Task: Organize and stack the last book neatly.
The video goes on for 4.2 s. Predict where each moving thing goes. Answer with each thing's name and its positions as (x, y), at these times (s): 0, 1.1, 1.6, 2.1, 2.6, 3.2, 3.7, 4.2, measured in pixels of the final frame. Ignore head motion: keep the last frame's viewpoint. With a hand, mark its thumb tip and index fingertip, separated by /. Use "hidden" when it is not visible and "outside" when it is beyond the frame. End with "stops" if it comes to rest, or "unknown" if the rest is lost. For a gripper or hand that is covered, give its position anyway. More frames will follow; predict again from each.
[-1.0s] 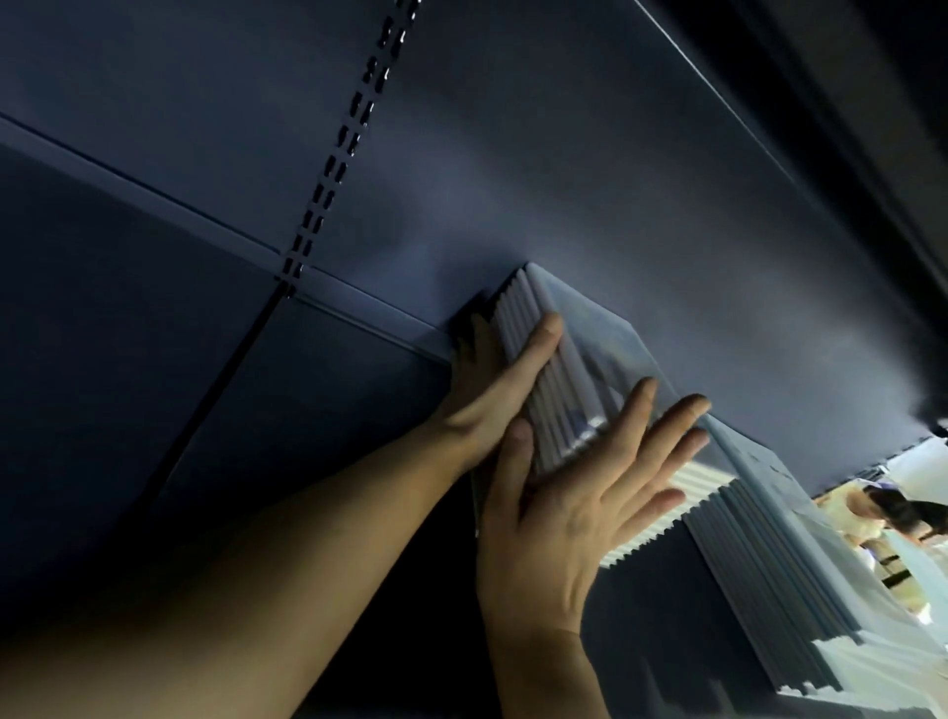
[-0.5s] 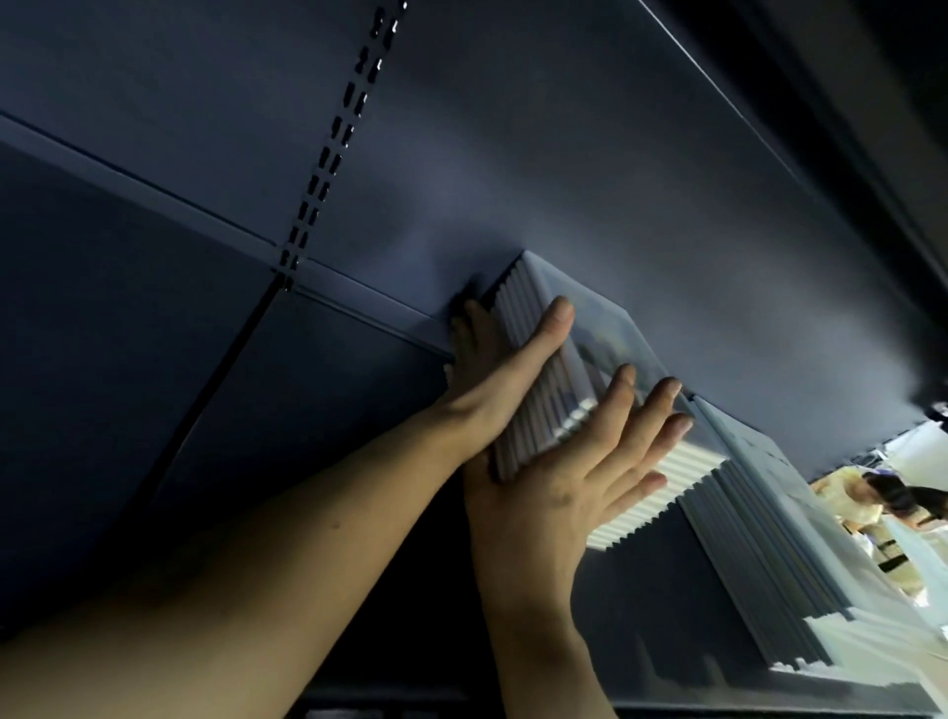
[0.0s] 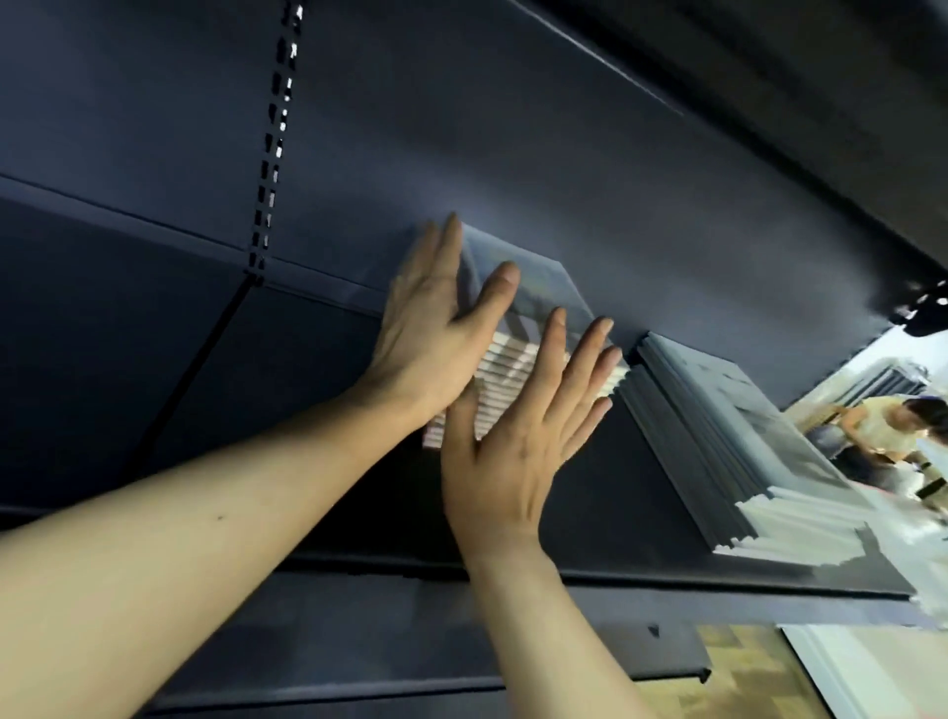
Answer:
stack of white books with black-and-white cover photo: (748, 457) (759, 451) (725, 445) (725, 437) (714, 438) (718, 440) (711, 439) (703, 439)
left hand: (506, 266)/(451, 214) (800, 555)/(824, 450) (776, 580)/(775, 465) (778, 545)/(799, 438) (789, 529)/(737, 430) (813, 499)/(728, 424) (782, 525)/(728, 450) (741, 540)/(711, 458)
right hand: (472, 374)/(573, 321) (783, 551)/(849, 461) (787, 562)/(839, 466) (769, 539)/(854, 458) (786, 528)/(852, 464) (849, 499)/(841, 465) (825, 504)/(816, 470) (786, 544)/(825, 472)

